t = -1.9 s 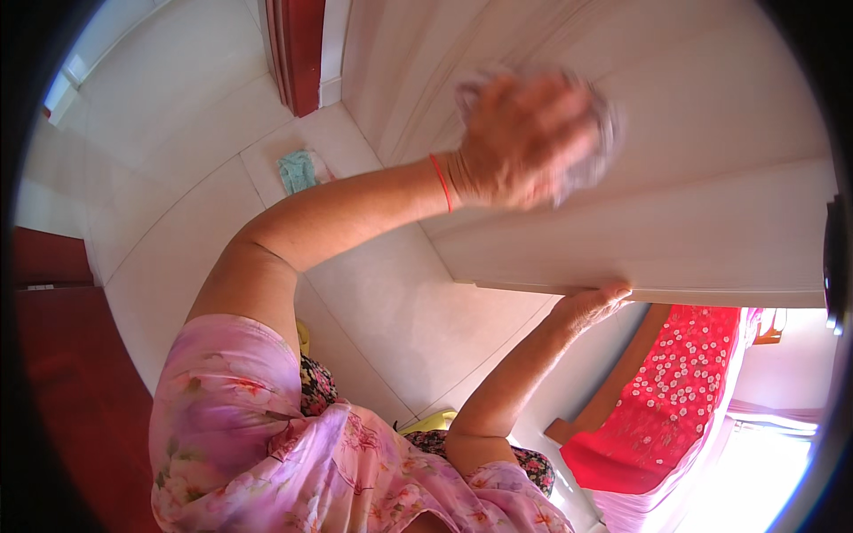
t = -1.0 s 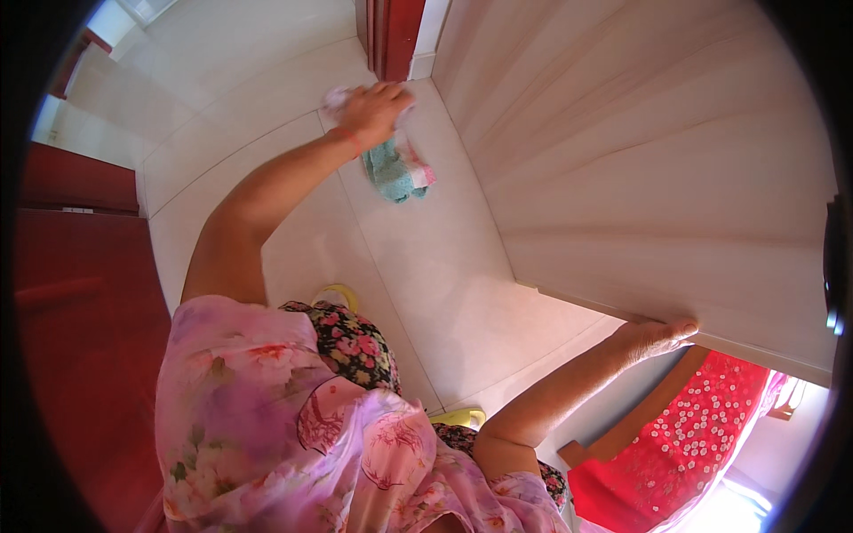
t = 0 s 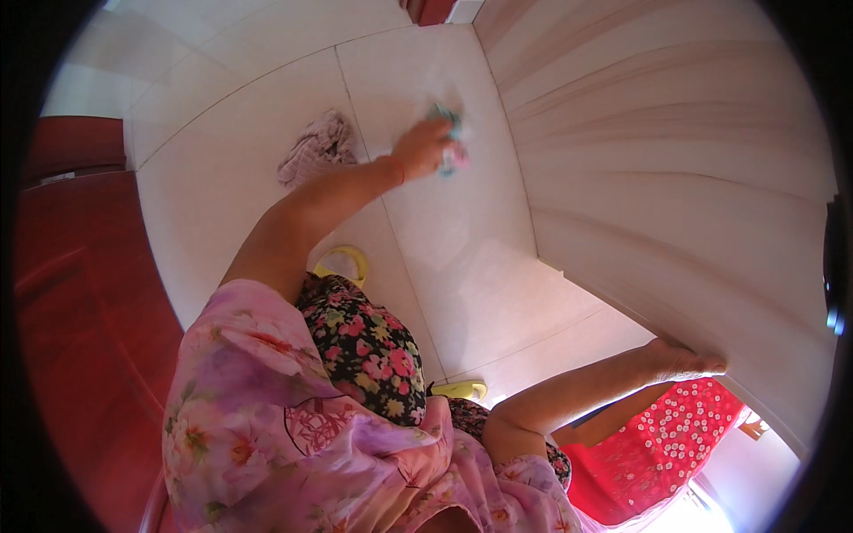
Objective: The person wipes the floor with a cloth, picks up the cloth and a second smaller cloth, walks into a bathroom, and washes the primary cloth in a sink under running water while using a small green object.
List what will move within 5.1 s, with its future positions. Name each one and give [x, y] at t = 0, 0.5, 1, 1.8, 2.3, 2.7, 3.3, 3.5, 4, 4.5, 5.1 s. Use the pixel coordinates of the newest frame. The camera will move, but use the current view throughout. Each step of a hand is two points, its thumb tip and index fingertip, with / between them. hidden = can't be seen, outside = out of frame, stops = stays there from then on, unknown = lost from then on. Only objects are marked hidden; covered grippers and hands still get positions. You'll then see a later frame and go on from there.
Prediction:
teal and pink cloth: [448, 139] [455, 161] [469, 62] [459, 260] [359, 71] [183, 214] [358, 91] [389, 101] [169, 233] [242, 109] [374, 73]
left hand: [444, 156]/[457, 151] [458, 183]/[462, 172] [470, 81]/[490, 68] [449, 279]/[458, 276] [367, 79]/[372, 68] [186, 209]/[173, 209] [368, 111]/[381, 99] [393, 124]/[409, 112] [170, 232]/[153, 235] [249, 105]/[237, 96] [373, 88]/[376, 64]
right hand: [728, 363]/[740, 328] [723, 365]/[737, 325] [700, 366]/[706, 343] [710, 359]/[708, 333] [696, 328]/[682, 326] [691, 334]/[680, 332] [686, 335]/[691, 341] [693, 336]/[692, 350] [687, 329]/[689, 335] [691, 341]/[686, 337] [692, 344]/[687, 333]

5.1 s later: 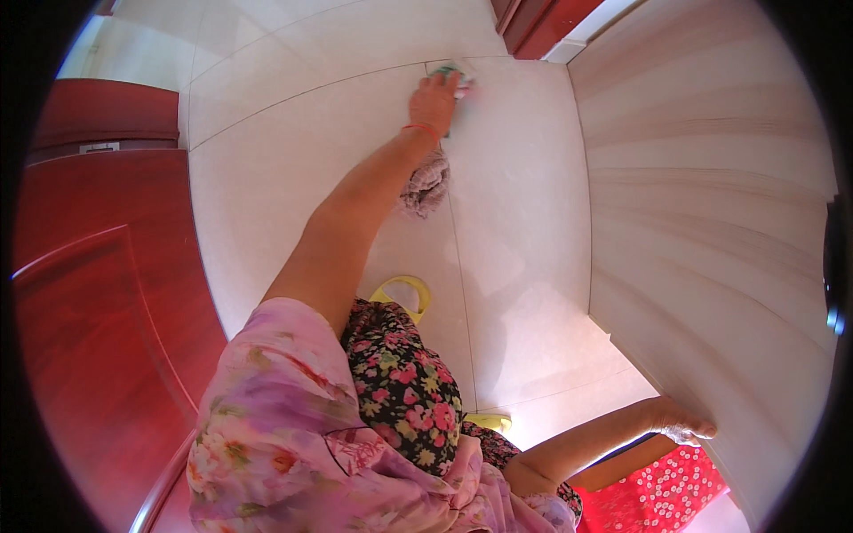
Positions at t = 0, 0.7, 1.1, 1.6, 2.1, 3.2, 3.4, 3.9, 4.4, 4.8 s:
pale pink striped cloth: [426, 187] [397, 205] [478, 220] [522, 298] [506, 295] [462, 316] [469, 357] [463, 350] [456, 353] [440, 415]
teal and pink cloth: [450, 91] [549, 138] stops
left hand: [448, 101]/[453, 76] [418, 198]/[426, 176] [474, 167]/[479, 178] [494, 237]/[507, 239] [487, 252]/[488, 254] [451, 166]/[437, 120] [361, 267]/[344, 226] [318, 272]/[295, 253] [350, 302]/[305, 266] [290, 396]/[275, 379]
right hand: [712, 432]/[712, 415] [719, 426]/[714, 410] [652, 351]/[648, 342] [531, 310]/[521, 285] [509, 342]/[508, 333] [488, 353]/[493, 331] [491, 376]/[502, 365] [475, 370]/[487, 349] [476, 372]/[494, 356] [455, 431]/[469, 421]

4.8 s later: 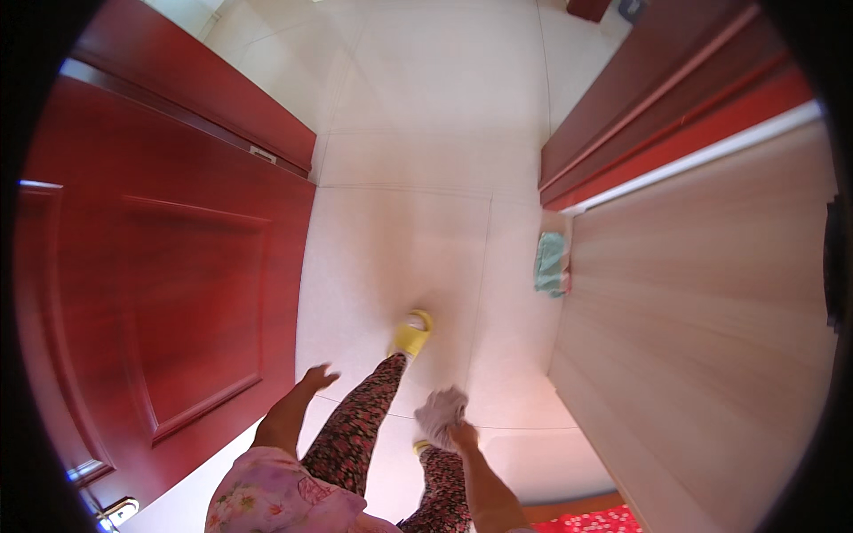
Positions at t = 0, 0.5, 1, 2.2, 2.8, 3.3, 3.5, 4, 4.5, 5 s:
pale pink striped cloth: [441, 414] [547, 423] hidden outside outside outside stops
left hand: [340, 377]/[327, 364] [279, 404]/[275, 396] [240, 191]/[242, 196] unknown
right hand: [449, 426]/[457, 426] [571, 433]/[564, 445] [583, 265]/[574, 285] outside outside outside stops

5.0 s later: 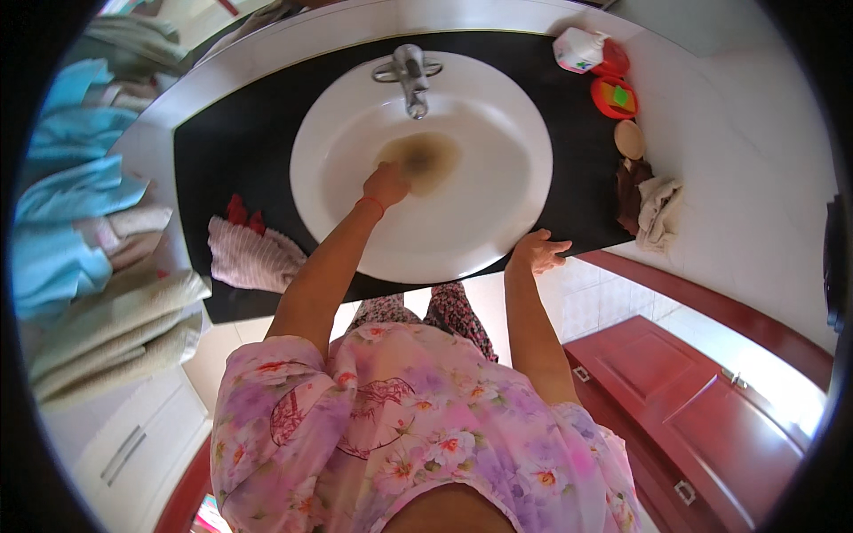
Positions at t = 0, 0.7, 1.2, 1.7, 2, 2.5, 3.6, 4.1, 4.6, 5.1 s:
left hand: [404, 184]/[396, 169] [356, 219]/[349, 202] [317, 229]/[299, 212] [345, 207]/[319, 182] [346, 206]/[321, 180] [343, 208]/[320, 182] [400, 132]/[408, 130] [429, 138]/[426, 133] [311, 203]/[304, 190] [287, 271]/[257, 252]
right hand: [546, 235]/[569, 246] [519, 179]/[536, 151] [461, 132]/[472, 114] [410, 87]/[402, 66] [418, 67]/[405, 52] [430, 119]/[423, 123] [426, 112]/[417, 112] [427, 129]/[413, 132] [430, 117]/[430, 117] [435, 170]/[427, 173]

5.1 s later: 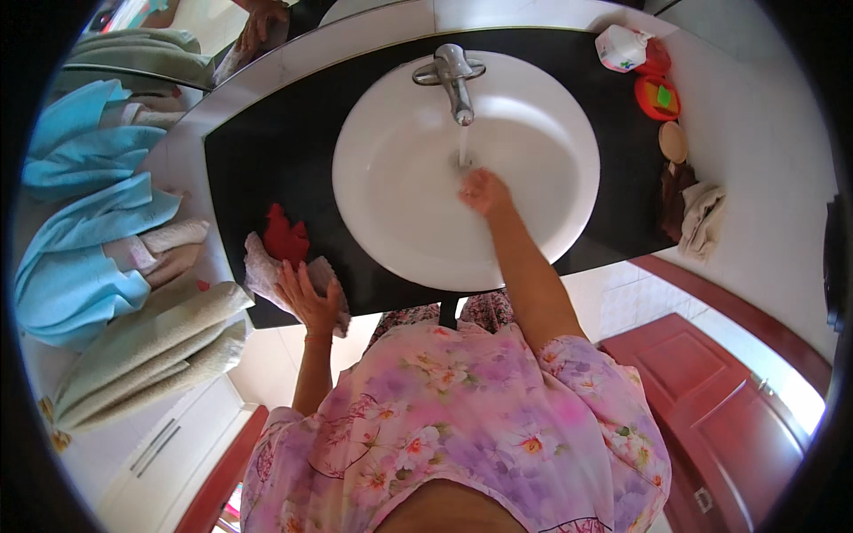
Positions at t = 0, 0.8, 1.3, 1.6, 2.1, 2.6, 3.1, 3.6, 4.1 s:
pale pink striped cloth: [293, 282] [287, 250] [306, 262] [325, 247] [340, 242] [334, 252] [354, 239] [462, 176] [456, 174]
left hand: [329, 282]/[297, 266] [282, 284]/[273, 261] [299, 290]/[290, 268] [315, 278]/[310, 254] [324, 268]/[322, 243] [319, 276]/[316, 252] [350, 271]/[351, 249] [446, 210]/[445, 178] [453, 199]/[453, 172]
right hand: [473, 170]/[465, 174] [439, 185]/[448, 167] [438, 194]/[452, 174] [436, 192]/[449, 172] [437, 193]/[447, 177] [454, 174]/[460, 168] [461, 169]/[467, 164] [489, 163]/[502, 152] [458, 168]/[462, 146]

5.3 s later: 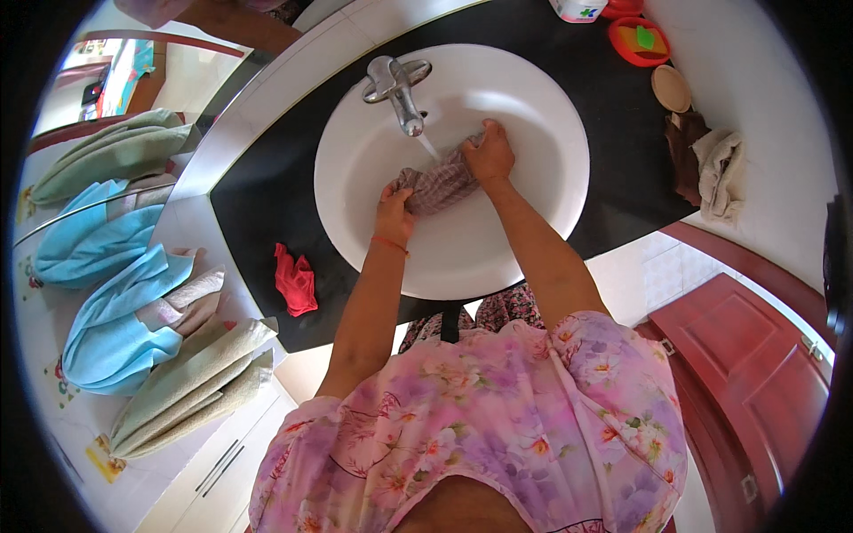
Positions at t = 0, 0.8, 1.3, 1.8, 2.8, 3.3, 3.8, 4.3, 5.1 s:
pale pink striped cloth: [441, 181] [443, 179] [414, 180] [428, 171] [459, 172] [446, 173] [446, 168] [445, 175] [441, 176]
left hand: [408, 190]/[405, 177] [402, 175]/[414, 171] [400, 173]/[419, 172] [409, 169]/[425, 165] [410, 136]/[404, 99] [431, 227]/[420, 197] [441, 200]/[420, 180] [434, 195]/[416, 187] [431, 196]/[407, 186]
right hand: [463, 142]/[478, 129] [464, 135]/[481, 128] [380, 185]/[393, 182] [432, 162]/[449, 156] [501, 153]/[509, 141] [454, 183]/[459, 166] [463, 187]/[471, 170] [634, 58]/[641, 54] [619, 26]/[636, 29]

